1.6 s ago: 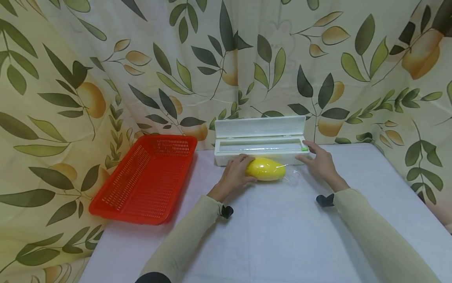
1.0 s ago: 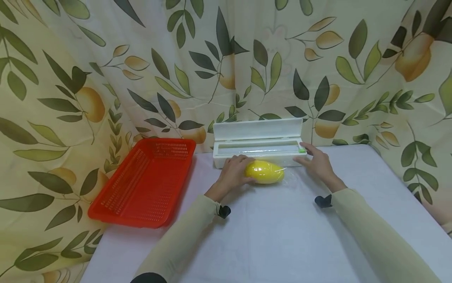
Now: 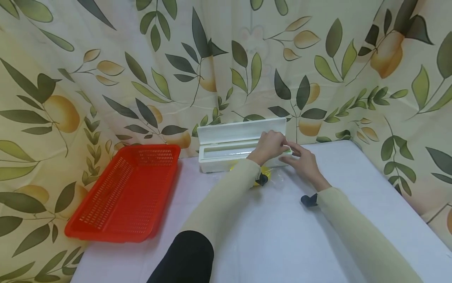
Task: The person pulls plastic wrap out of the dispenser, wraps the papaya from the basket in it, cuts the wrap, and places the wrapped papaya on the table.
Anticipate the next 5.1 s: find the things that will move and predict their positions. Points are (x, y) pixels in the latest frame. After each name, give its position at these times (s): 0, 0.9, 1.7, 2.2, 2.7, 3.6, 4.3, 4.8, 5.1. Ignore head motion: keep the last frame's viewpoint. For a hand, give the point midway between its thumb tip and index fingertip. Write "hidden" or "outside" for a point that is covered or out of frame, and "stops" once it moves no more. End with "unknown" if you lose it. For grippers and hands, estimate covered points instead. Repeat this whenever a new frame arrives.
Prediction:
clear plastic wrap sheet: (271, 176) (271, 176) (271, 176) (271, 176) (271, 176) (271, 176) (246, 174) stops
green slide cutter: (287, 152) hidden hidden (213, 156) hidden hidden hidden hidden hidden
left hand: (296, 147) (293, 151) (256, 155) (227, 157) (212, 157) (211, 155) (216, 160) stops

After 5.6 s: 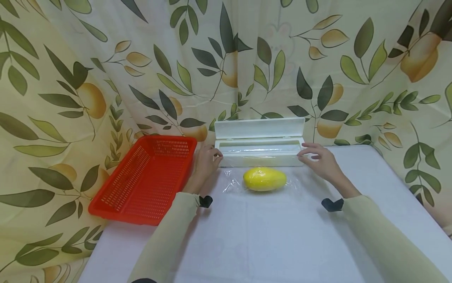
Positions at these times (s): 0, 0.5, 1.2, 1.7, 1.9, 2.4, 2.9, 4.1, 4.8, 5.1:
clear plastic wrap sheet: (261, 171) (262, 172) (261, 178) (262, 181) (263, 183) (263, 184) (263, 183) (263, 185) (263, 182) (264, 181)
left hand: (230, 155) (229, 159) (229, 169) (231, 181) (234, 184) (237, 185) (233, 185) (235, 187) (237, 184) (248, 174)
right hand: (306, 156) (307, 161) (308, 170) (309, 181) (308, 186) (305, 188) (309, 182) (302, 186) (305, 179) (297, 170)

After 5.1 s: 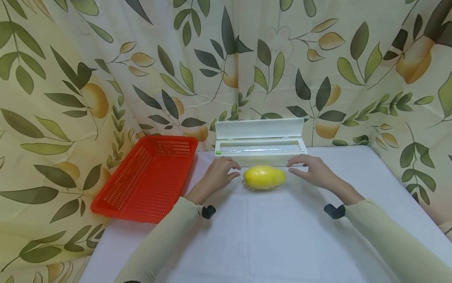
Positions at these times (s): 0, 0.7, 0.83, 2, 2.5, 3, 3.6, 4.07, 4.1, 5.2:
clear plastic wrap sheet: (264, 178) (264, 179) (264, 179) (268, 185) (266, 188) (265, 189) (263, 187) stops
left hand: (248, 172) (262, 172) (262, 173) (263, 177) (266, 183) (267, 183) (264, 193) (266, 203) (266, 203) (260, 188)
right hand: (296, 169) (283, 171) (283, 173) (284, 184) (280, 182) (280, 184) (287, 191) (283, 204) (283, 203) (286, 186)

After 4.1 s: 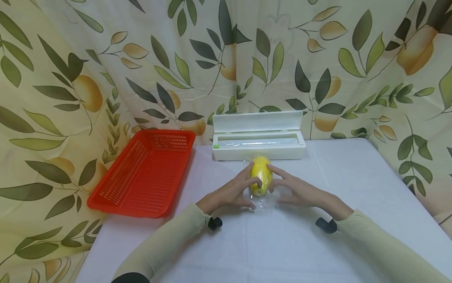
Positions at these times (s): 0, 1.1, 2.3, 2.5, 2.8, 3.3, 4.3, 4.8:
left hand: (265, 198) (258, 183) (259, 180) stops
right hand: (282, 198) (285, 180) (280, 178) stops

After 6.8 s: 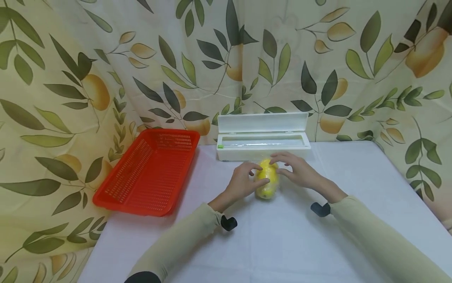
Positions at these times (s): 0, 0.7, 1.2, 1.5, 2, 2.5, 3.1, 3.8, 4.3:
left hand: (273, 175) (269, 172) (271, 178) (272, 181) (271, 185) (271, 189) (272, 188) (275, 191) (272, 186)
right hand: (281, 169) (283, 172) (281, 178) (282, 180) (283, 184) (294, 193) (285, 192) (283, 187) (286, 187)

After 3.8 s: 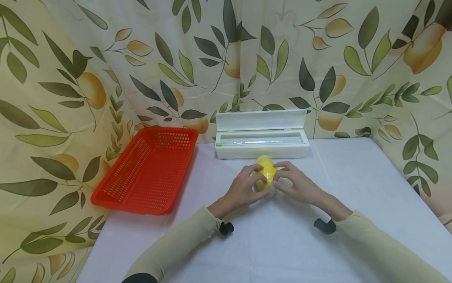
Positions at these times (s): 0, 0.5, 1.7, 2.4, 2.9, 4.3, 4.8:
left hand: (274, 188) (271, 184) (272, 180) (271, 187) (274, 188) (273, 179) (271, 181)

